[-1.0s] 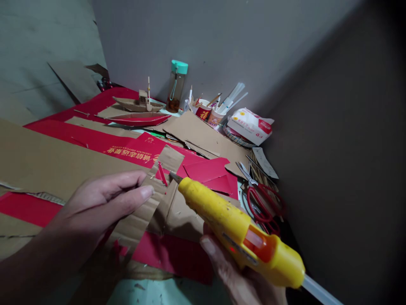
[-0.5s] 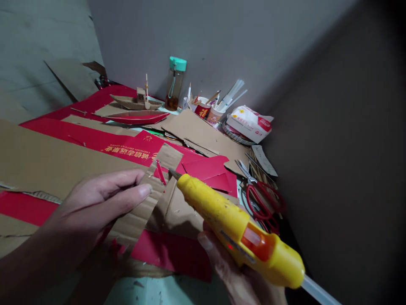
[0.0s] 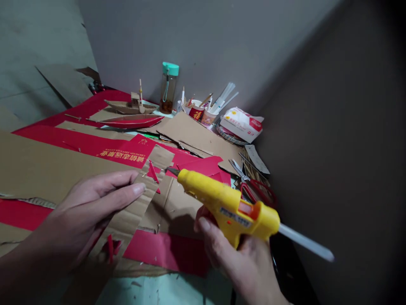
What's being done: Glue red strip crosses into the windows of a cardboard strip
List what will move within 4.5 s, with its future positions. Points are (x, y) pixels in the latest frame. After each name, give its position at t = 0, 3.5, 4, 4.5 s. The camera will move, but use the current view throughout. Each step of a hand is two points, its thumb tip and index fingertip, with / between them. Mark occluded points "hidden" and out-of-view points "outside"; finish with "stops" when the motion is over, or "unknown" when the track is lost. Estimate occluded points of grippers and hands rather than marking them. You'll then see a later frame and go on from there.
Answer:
yellow hot glue gun: (227, 206) (201, 184) stops
cardboard strip with red crosses: (132, 208) (148, 229) (152, 231) (148, 230)
left hand: (155, 192)/(151, 176) (150, 221)/(150, 206) unknown
right hand: (202, 216)/(200, 228) (182, 207)/(196, 206) (182, 212)/(191, 219) (192, 201)/(199, 201)

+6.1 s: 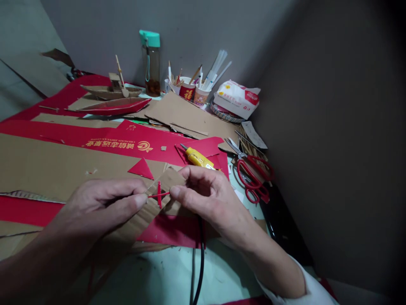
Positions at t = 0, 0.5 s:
cardboard strip with red crosses: (141, 219) (143, 187)
left hand: (149, 196)/(142, 197) (135, 168)/(124, 160)
right hand: (159, 189)/(179, 192) (189, 162)/(198, 174)

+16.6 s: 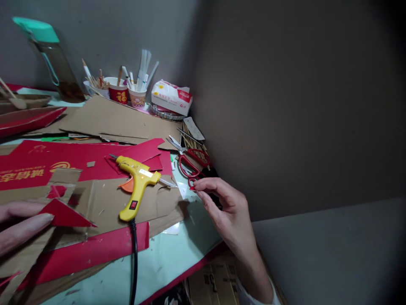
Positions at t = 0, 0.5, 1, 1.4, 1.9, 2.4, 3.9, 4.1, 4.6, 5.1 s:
cardboard strip with red crosses: hidden (17, 254) (12, 251) (11, 250) outside outside outside outside outside outside
red cardboard triangle: hidden (70, 208) (64, 203) (63, 199) (35, 200) outside outside (7, 199) (12, 199) (16, 203)
large red-handled scissors: (189, 158) (189, 158) (189, 158) (184, 155) (187, 142) (110, 206) (84, 231) (83, 228) (83, 230) (101, 229)
right hand: (201, 191)/(195, 193) (162, 202)/(157, 207) (171, 190)/(171, 190) (190, 161)/(191, 158) (182, 150)/(190, 140) (50, 271)/(104, 195) (1, 299)/(78, 233) outside/(83, 239) (7, 288)/(84, 240) (71, 250)/(91, 242)

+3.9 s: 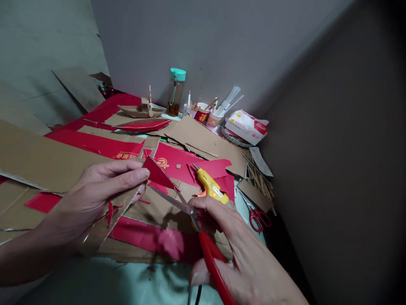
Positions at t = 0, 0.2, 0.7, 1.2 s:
red cardboard triangle: (157, 174) (161, 180) (161, 181) (162, 184)
left hand: (152, 178)/(145, 178) (156, 182)/(150, 187) (154, 185)/(148, 188) (155, 185)/(144, 199)
right hand: (170, 258)/(184, 225) (170, 260)/(186, 233) (171, 251)/(189, 235) (183, 239)/(189, 239)

